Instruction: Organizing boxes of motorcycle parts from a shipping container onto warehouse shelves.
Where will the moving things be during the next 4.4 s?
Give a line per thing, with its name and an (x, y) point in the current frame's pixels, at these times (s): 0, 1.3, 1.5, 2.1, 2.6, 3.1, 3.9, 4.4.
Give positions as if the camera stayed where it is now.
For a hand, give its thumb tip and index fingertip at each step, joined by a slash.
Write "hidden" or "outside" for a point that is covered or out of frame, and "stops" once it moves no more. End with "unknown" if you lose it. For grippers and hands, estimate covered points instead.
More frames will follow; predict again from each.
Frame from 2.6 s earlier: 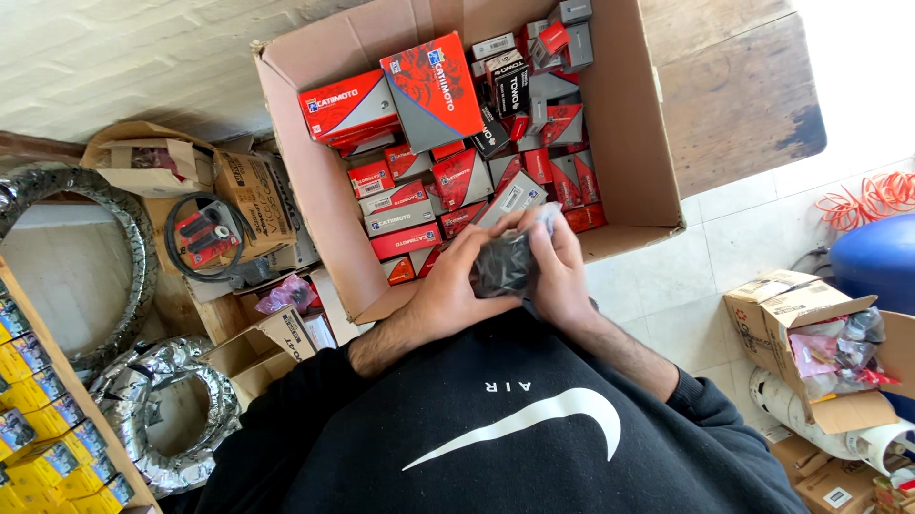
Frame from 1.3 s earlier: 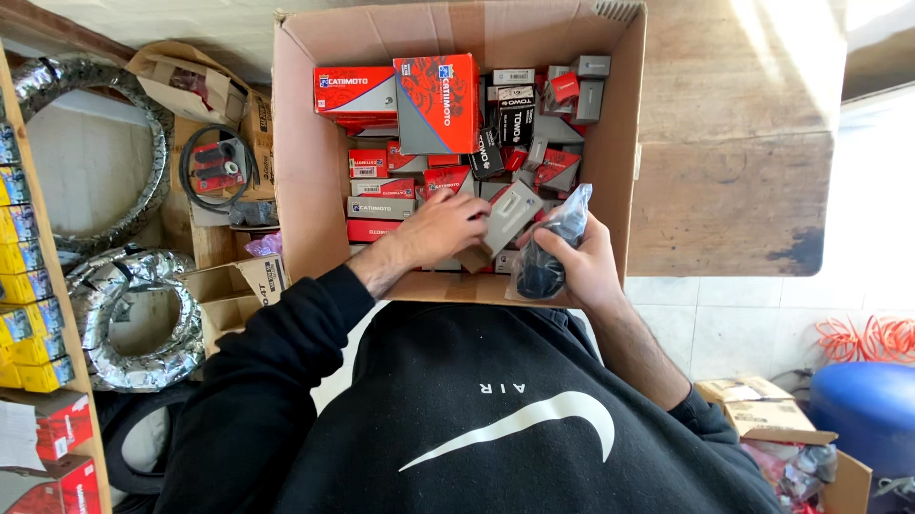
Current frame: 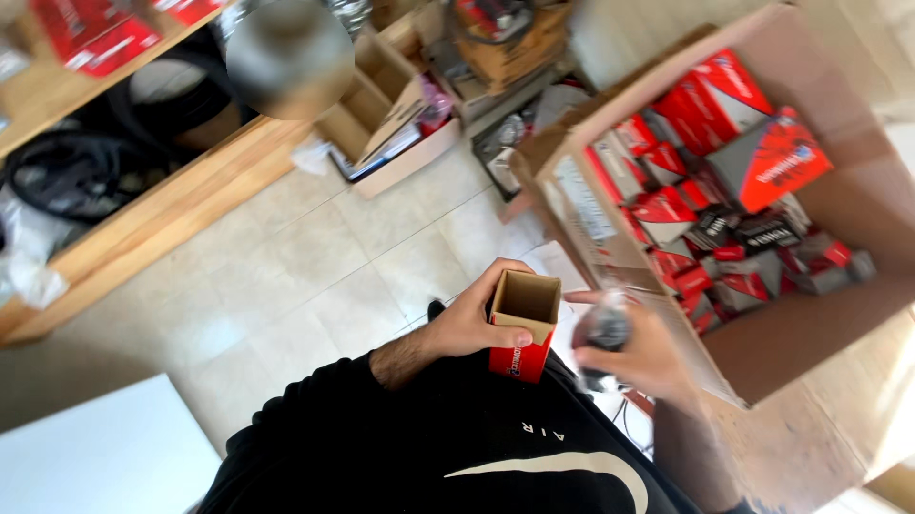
black part in clear plastic bag: (605, 340) (309, 405) (298, 410) (337, 351) (304, 350) hidden hidden hidden
small grey and red Catimoto box: (522, 326) (330, 410) (336, 399) (322, 363) (306, 367) (273, 381) (276, 366) (278, 362)
left hand: (532, 344)/(534, 278) (371, 416)/(329, 363) (379, 408)/(333, 350) (360, 404)/(286, 324) (271, 363)/(286, 333) (249, 364)/(216, 353) (245, 363)/(244, 343) (269, 366)/(230, 337)
right hand: (564, 376)/(569, 324) (327, 431)/(283, 402) (308, 419)/(308, 404) (378, 392)/(324, 304) (333, 369)/(301, 336) (291, 365)/(273, 340) (289, 344)/(263, 308) (293, 359)/(262, 315)

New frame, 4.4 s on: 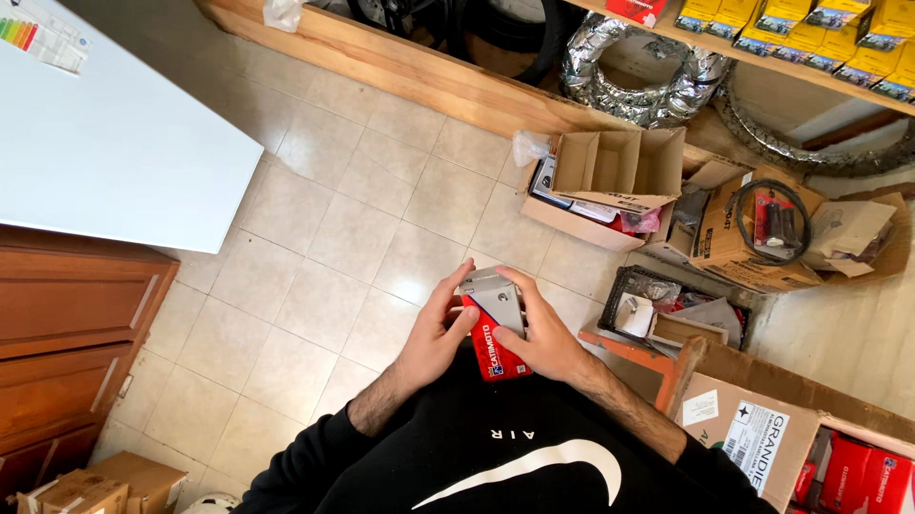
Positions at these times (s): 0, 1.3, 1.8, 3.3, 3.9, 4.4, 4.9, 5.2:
small grey and red Catimoto box: (496, 326) (473, 124) (473, 2) outside outside outside outside outside
left hand: (476, 313)/(472, 263) (468, 187)/(443, 92) (482, 95)/outside outside outside outside outside outside
right hand: (492, 326)/(499, 271) (479, 96)/(475, 87) (476, 16)/outside outside outside outside outside outside

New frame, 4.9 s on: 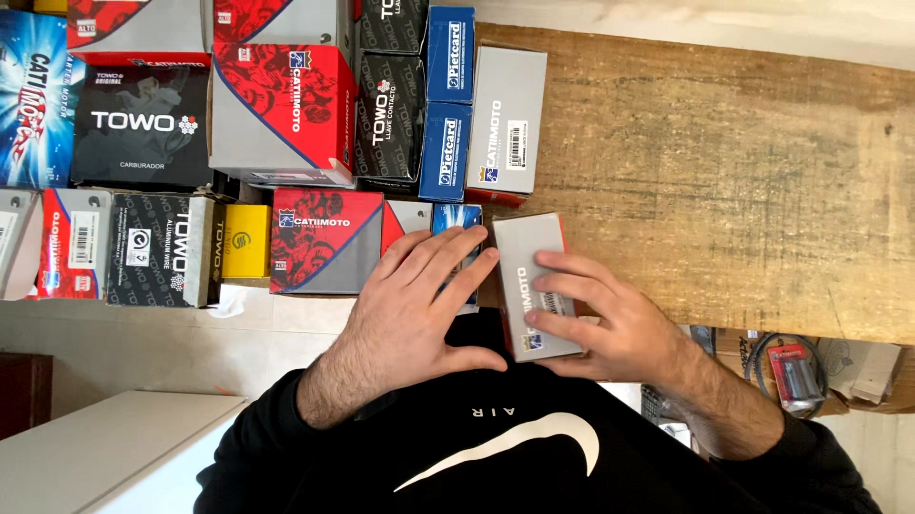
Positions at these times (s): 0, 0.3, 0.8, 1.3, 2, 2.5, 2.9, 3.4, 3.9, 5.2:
small grey and red Catimoto box: (536, 286) (517, 225) (516, 160) (514, 150) (503, 145) (503, 143) (503, 143) hidden hidden hidden
left hand: (513, 371)/(496, 254) (503, 311)/(490, 247) (507, 306)/(482, 243) (482, 305)/(477, 256) (472, 299)/(485, 269) (482, 337)/(473, 284) (475, 396)/(466, 389) (622, 383)/(611, 382) outside outside
right hand: (537, 357)/(533, 320) (500, 304)/(509, 257) (510, 243)/(508, 188) (509, 230)/(505, 173) (498, 230)/(491, 176) (513, 369)/(503, 336) (477, 370)/(488, 384) (458, 428)/(467, 412) outside outside

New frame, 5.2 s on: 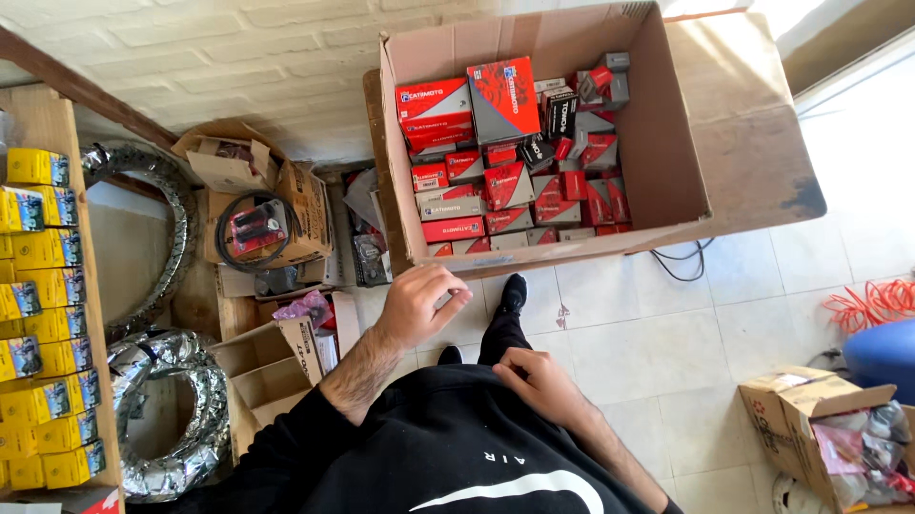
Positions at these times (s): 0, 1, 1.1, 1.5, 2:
large red and grey patterned Catimoto box: (502, 100) (522, 63) (529, 73) (567, 125) (623, 206)
left hand: (472, 293)/(462, 293) (541, 128)/(491, 135) (549, 146)/(501, 144) (498, 157)/(466, 136) (545, 282)/(532, 191)
right hand: (499, 364)/(516, 380) (528, 118)/(542, 120) (540, 115)/(551, 122) (605, 155)/(592, 158) (655, 242)/(612, 228)

